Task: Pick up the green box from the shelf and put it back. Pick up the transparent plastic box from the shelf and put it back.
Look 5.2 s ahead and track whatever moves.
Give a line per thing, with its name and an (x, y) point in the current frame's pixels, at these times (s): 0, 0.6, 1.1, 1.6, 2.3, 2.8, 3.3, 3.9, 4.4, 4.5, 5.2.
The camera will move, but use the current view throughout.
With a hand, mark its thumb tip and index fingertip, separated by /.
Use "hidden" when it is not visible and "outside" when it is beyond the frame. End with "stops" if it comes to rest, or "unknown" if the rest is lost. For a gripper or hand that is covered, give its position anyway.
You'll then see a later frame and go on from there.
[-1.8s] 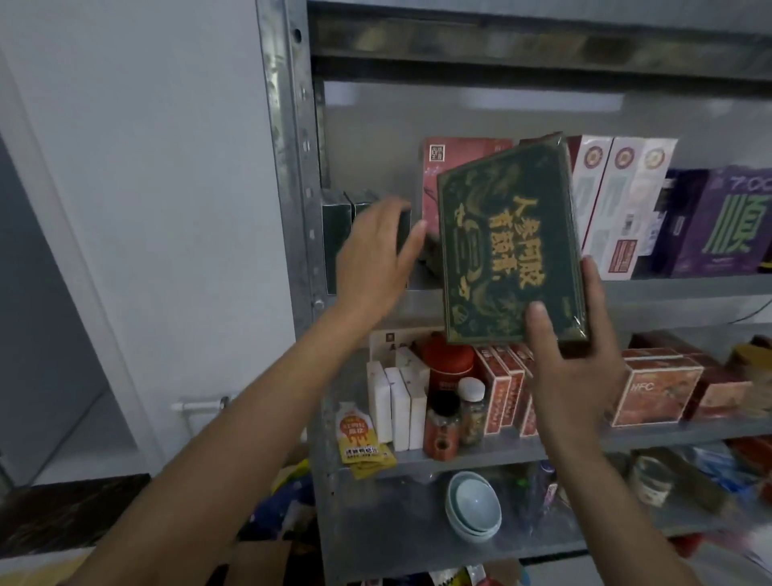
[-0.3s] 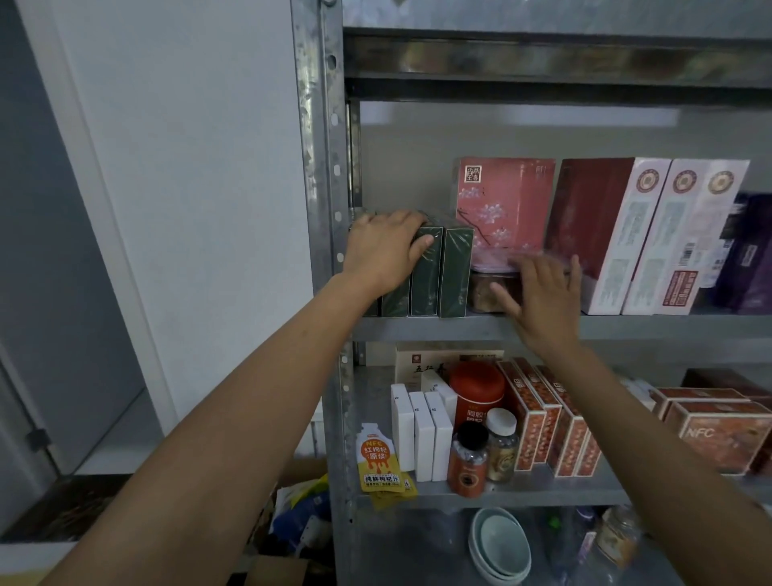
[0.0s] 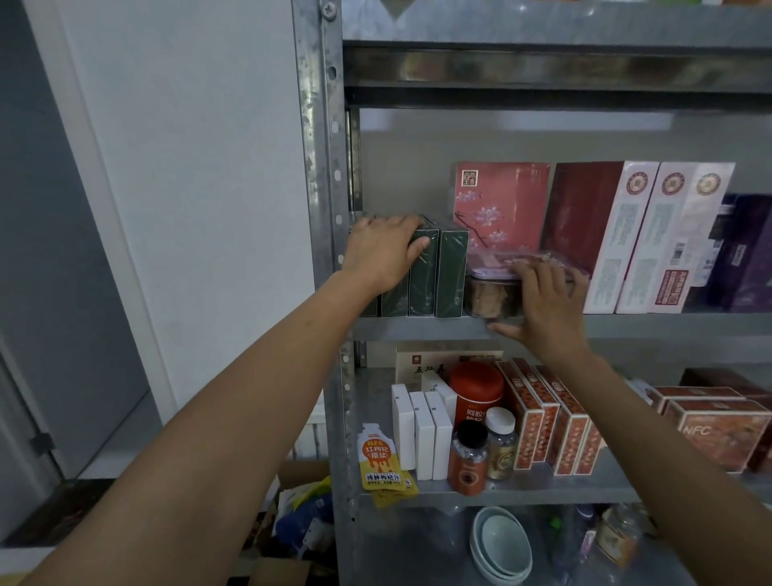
transparent plastic box: (513, 285) (538, 312) (565, 349) (499, 446) (524, 517) (491, 483) (499, 454) (485, 477) (527, 453) (515, 464) (491, 411)
left hand: (424, 235)/(414, 222) (447, 310)/(460, 260) (480, 322)/(452, 274) (452, 424)/(454, 423) (420, 442)/(409, 394) (494, 544)/(454, 435) (444, 475)/(417, 399) (458, 513)/(423, 410) (490, 489)/(476, 403) (518, 495)/(516, 433) (498, 454)/(476, 391)
right hand: (491, 331)/(520, 275) (527, 347)/(543, 305) (540, 375)/(561, 358) (522, 471)/(567, 438) (564, 581)/(575, 477) (524, 550)/(581, 410) (520, 515)/(568, 451) (548, 554)/(577, 411) (558, 474)/(578, 434) (536, 479)/(576, 445) (533, 490)/(576, 388)

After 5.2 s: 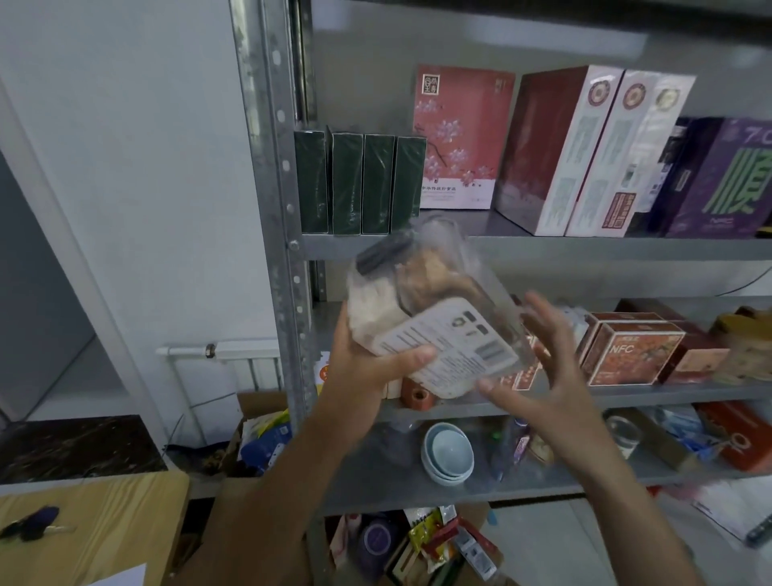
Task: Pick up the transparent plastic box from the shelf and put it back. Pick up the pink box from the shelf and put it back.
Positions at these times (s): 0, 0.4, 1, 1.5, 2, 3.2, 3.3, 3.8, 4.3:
transparent plastic box: (434, 309) (476, 307) (466, 298) (491, 249) (505, 223) (465, 200) stops
pink blossom box: (461, 138) (461, 138) (461, 138) (461, 138) (461, 138) (461, 138) (461, 138) (461, 136) (477, 124)
left hand: (440, 350)/(424, 298) (392, 310)/(401, 258) (412, 332)/(386, 262) (442, 275)/(412, 201) (460, 230)/(441, 196) (406, 184)/(401, 122) stops
right hand: (471, 381)/(520, 292) (480, 389)/(545, 307) (502, 347)/(528, 280) (492, 326)/(574, 208) (476, 276)/(485, 217) (442, 223)/(458, 193) (454, 189)/(454, 183) (454, 134)/(453, 41) (465, 136)/(474, 82)

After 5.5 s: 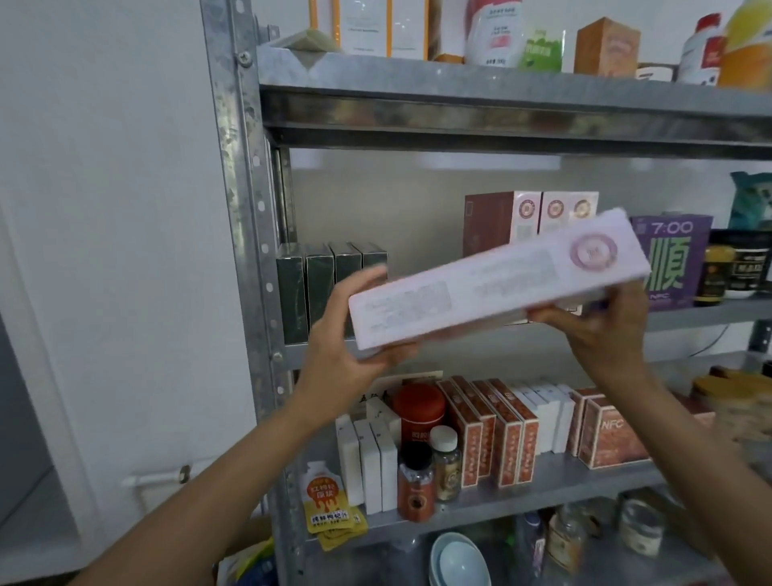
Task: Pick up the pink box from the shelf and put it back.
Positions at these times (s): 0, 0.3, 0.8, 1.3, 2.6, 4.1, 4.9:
pink blossom box: (497, 284) (435, 303) (437, 342) (439, 353) (460, 414) (466, 425) (459, 415)
left hand: (419, 344)/(382, 266) (375, 357)/(357, 337) (342, 391)/(371, 389) (399, 392)/(396, 379) (417, 451)/(419, 431) (494, 308)/(491, 343) (415, 265)/(438, 302)
right hand: (527, 292)/(574, 240) (513, 323)/(557, 292) (462, 424)/(479, 372) (463, 447)/(474, 411) (483, 470)/(537, 401) (447, 489)/(509, 447) (512, 466)/(476, 451)

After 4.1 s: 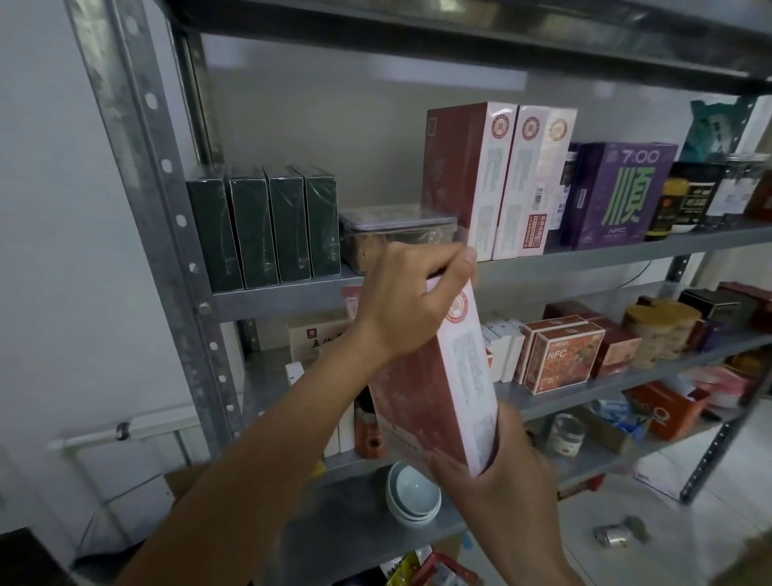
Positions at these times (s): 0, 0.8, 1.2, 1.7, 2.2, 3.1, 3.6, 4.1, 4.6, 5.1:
pink blossom box: (428, 375) (421, 366) (429, 358) (458, 303) (492, 259) (414, 132) (434, 80) (407, 113) (377, 167) (372, 166)
left hand: (467, 244)/(459, 286) (371, 189)/(400, 238) (377, 147)/(412, 215) (375, 203)/(384, 234) (409, 108)/(393, 108) (408, 114)/(386, 9) (400, 108)/outside (340, 174)/(300, 190) (345, 184)/(297, 188) (347, 186)/(300, 185)
right hand: (410, 447)/(474, 395) (479, 417)/(442, 405) (465, 394)/(424, 385) (498, 427)/(536, 351) (471, 378)/(538, 314) (401, 268)/(428, 190) (498, 101)/outside (458, 128)/(469, 70) (405, 149)/(398, 116) (374, 145)/(361, 99)

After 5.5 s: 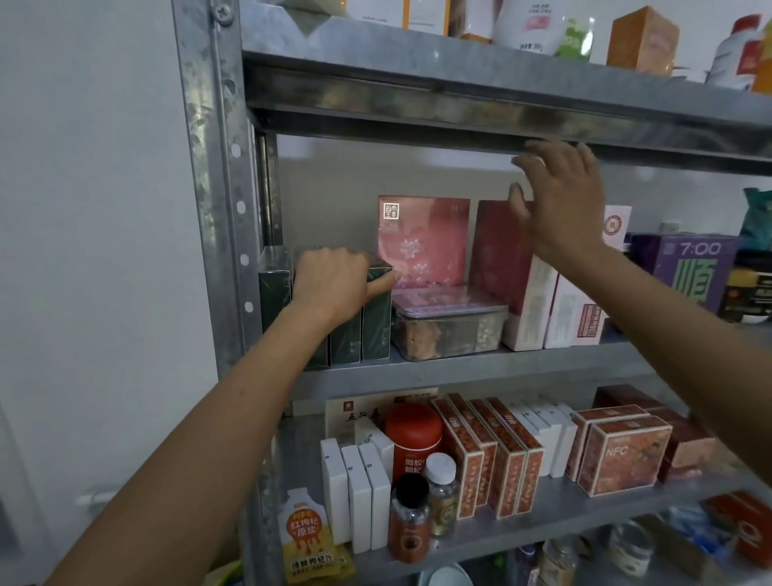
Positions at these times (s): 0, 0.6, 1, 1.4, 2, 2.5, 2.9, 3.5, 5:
pink blossom box: (513, 275) (573, 261) (616, 306) (666, 412) (602, 505) (559, 504) (536, 493) (523, 464) (582, 501)
left hand: (403, 272)/(360, 271) (458, 316)/(450, 273) (453, 346)/(450, 293) (526, 387)/(507, 341) (526, 523)/(526, 519) (525, 567)/(476, 467) (484, 579)/(496, 487) (524, 572)/(503, 505) (501, 505)/(530, 511)
right hand: (515, 183)/(520, 158) (574, 259)/(622, 236) (635, 303)/(723, 285) (740, 355)/outside (649, 407)/(618, 379) (614, 424)/(600, 378) (590, 409)/(589, 382) (633, 376)/(585, 425) (662, 340)/(596, 363)

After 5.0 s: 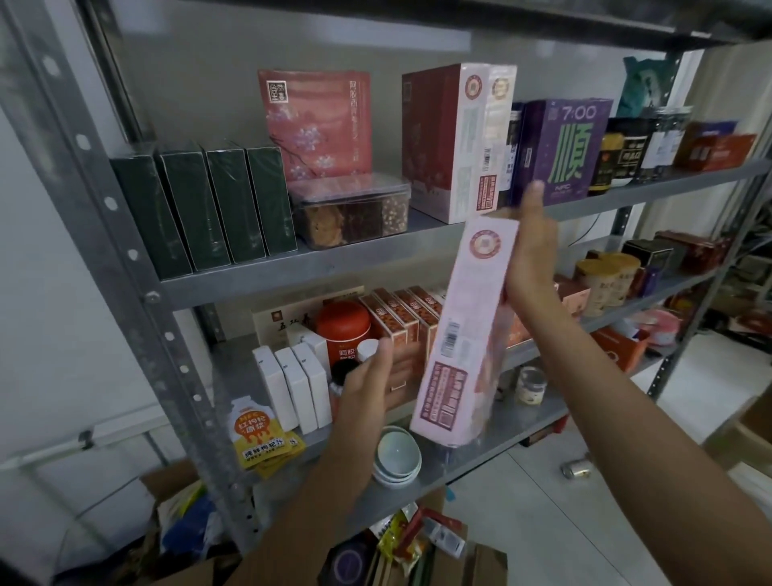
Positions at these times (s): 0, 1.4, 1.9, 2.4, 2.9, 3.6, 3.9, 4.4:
pink blossom box: (468, 329) (546, 151) (483, 168) (452, 153) (431, 147) stops
pink blossom box: (444, 141) (444, 141) (444, 141) (444, 141) (444, 141) (513, 112) (543, 141) (573, 294)
left hand: (401, 343)/(429, 347) (373, 211)/(351, 178) (372, 206)/(349, 188) (373, 205)/(351, 187) (370, 201)/(344, 193) (362, 195)/(337, 206) (365, 205)/(335, 198) (462, 266)/(463, 271)
right hand: (530, 184)/(479, 215) (486, 225)/(580, 181) (450, 221)/(522, 168) (458, 156)/(498, 115) (460, 127)/(476, 91) (486, 150)/(541, 101) (520, 189)/(580, 143) (589, 238)/(622, 201)

